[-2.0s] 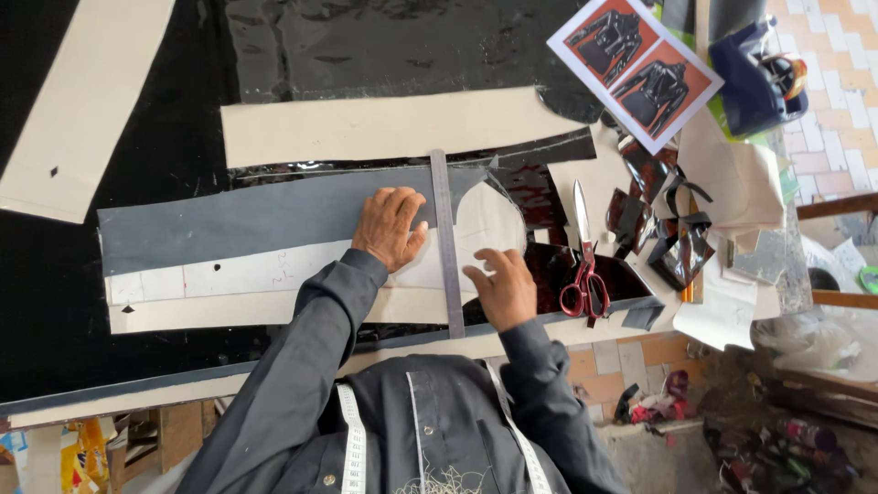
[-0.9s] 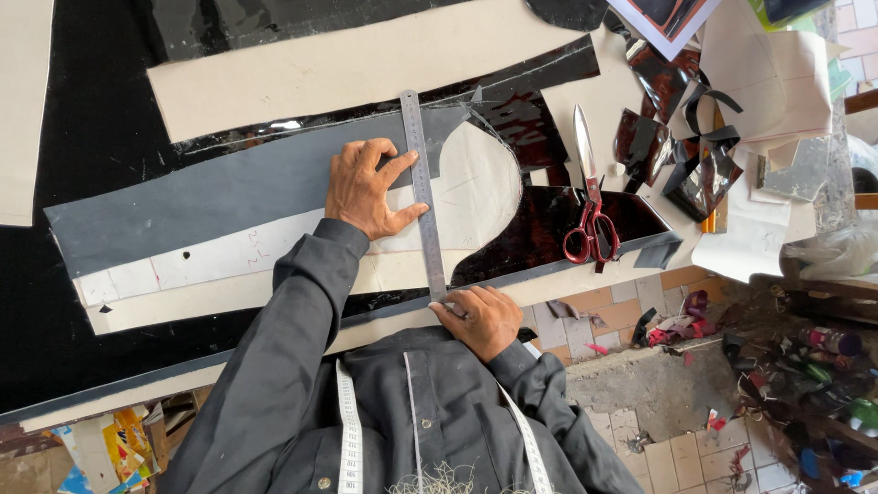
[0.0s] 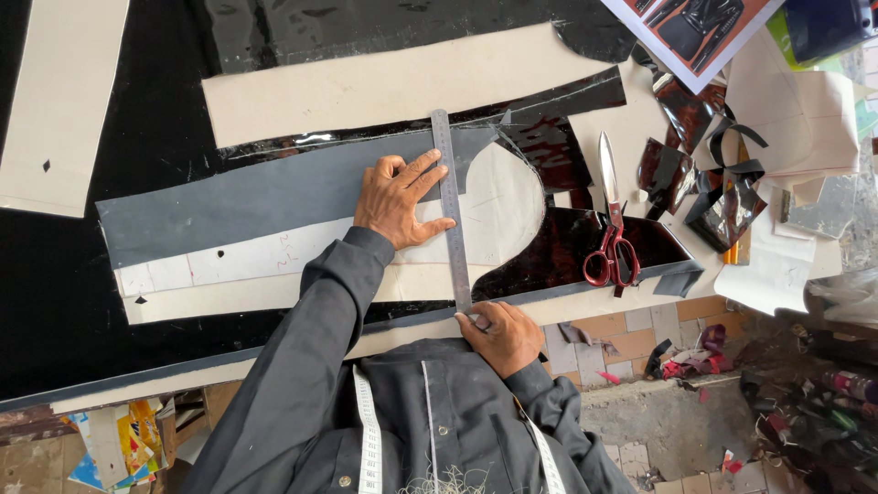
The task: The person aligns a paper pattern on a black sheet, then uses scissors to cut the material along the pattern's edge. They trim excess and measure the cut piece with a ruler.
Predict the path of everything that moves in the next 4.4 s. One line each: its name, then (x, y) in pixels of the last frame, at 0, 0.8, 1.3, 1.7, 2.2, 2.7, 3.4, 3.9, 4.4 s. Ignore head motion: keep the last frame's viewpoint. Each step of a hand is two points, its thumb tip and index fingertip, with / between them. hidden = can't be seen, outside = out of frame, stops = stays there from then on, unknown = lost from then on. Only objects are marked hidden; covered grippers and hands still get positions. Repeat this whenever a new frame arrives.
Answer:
left hand: (454, 230)/(442, 171) (457, 233)/(449, 177) (457, 234)/(448, 176) (432, 222)/(420, 176) (289, 265)/(271, 218) (287, 263)/(270, 215) (286, 265)/(271, 218) (286, 265)/(269, 217) (338, 259)/(331, 206)
right hand: (459, 316)/(473, 311) (463, 323)/(476, 319) (463, 322)/(476, 318) (485, 250)/(484, 239) (482, 228)/(479, 218) (484, 221)/(480, 210) (491, 220)/(485, 206) stops

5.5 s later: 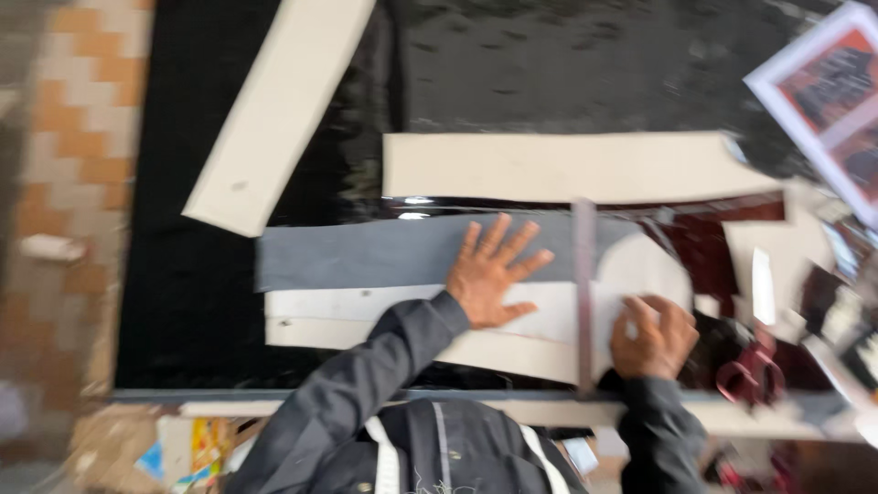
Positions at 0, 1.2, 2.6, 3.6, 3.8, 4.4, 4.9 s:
left hand: (535, 307)/(547, 252) (559, 311)/(568, 260) (601, 313)/(608, 256) stops
right hand: (628, 309)/(625, 300) (655, 314)/(653, 301) (659, 315)/(658, 302) (654, 313)/(654, 301) (655, 315)/(655, 303) (654, 318)/(656, 300) (649, 321)/(654, 302)

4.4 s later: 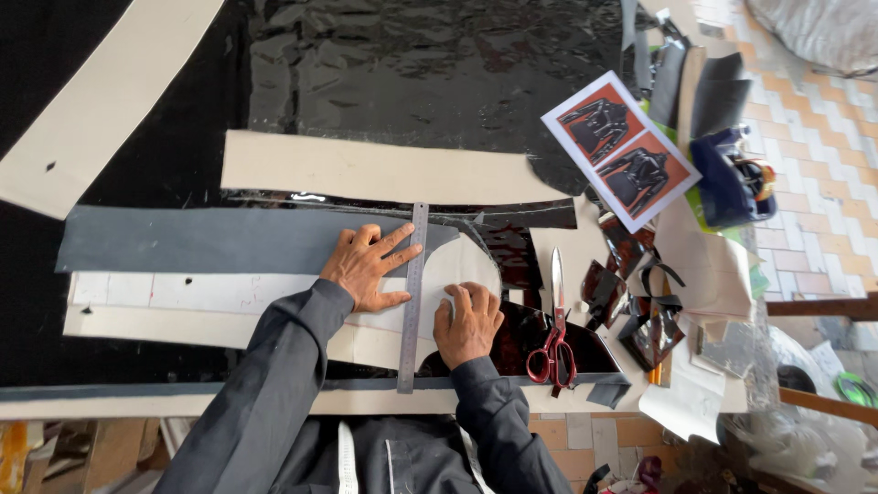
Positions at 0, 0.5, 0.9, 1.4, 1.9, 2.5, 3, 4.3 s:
long gray fabric piece: (261, 242) (261, 242) (261, 242) (261, 242) (261, 242) (261, 242) (261, 242) (290, 250)
left hand: (409, 300)/(416, 248) (406, 299)/(417, 248) (409, 300)/(419, 247) (407, 298)/(417, 246) (408, 301)/(419, 248) (410, 302)/(419, 250) (404, 297)/(414, 247) (104, 260)/(57, 247)
right hand: (445, 304)/(448, 289) (441, 307)/(446, 291) (444, 307)/(449, 291) (441, 306)/(445, 290) (444, 308)/(447, 292) (442, 307)/(445, 292) (440, 305)/(445, 290) (400, 320)/(440, 288)

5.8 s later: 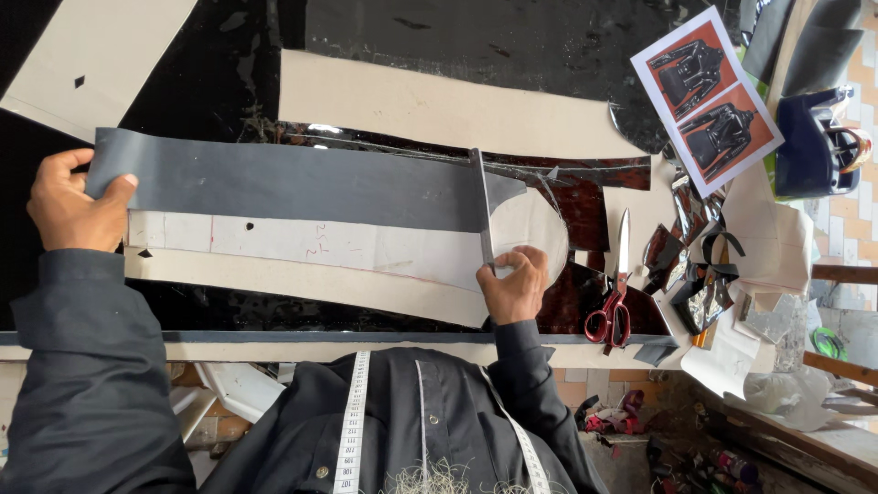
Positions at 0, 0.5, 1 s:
steel ruler: (484, 231) (554, 228) (544, 217)
long gray fabric piece: (313, 185) (322, 191) (329, 207)
left hand: (124, 185)/(89, 162) (128, 184)/(97, 162) (118, 221)/(92, 198)
right hand: (484, 273)/(497, 273) (513, 236)/(520, 218) (500, 241)/(509, 227)

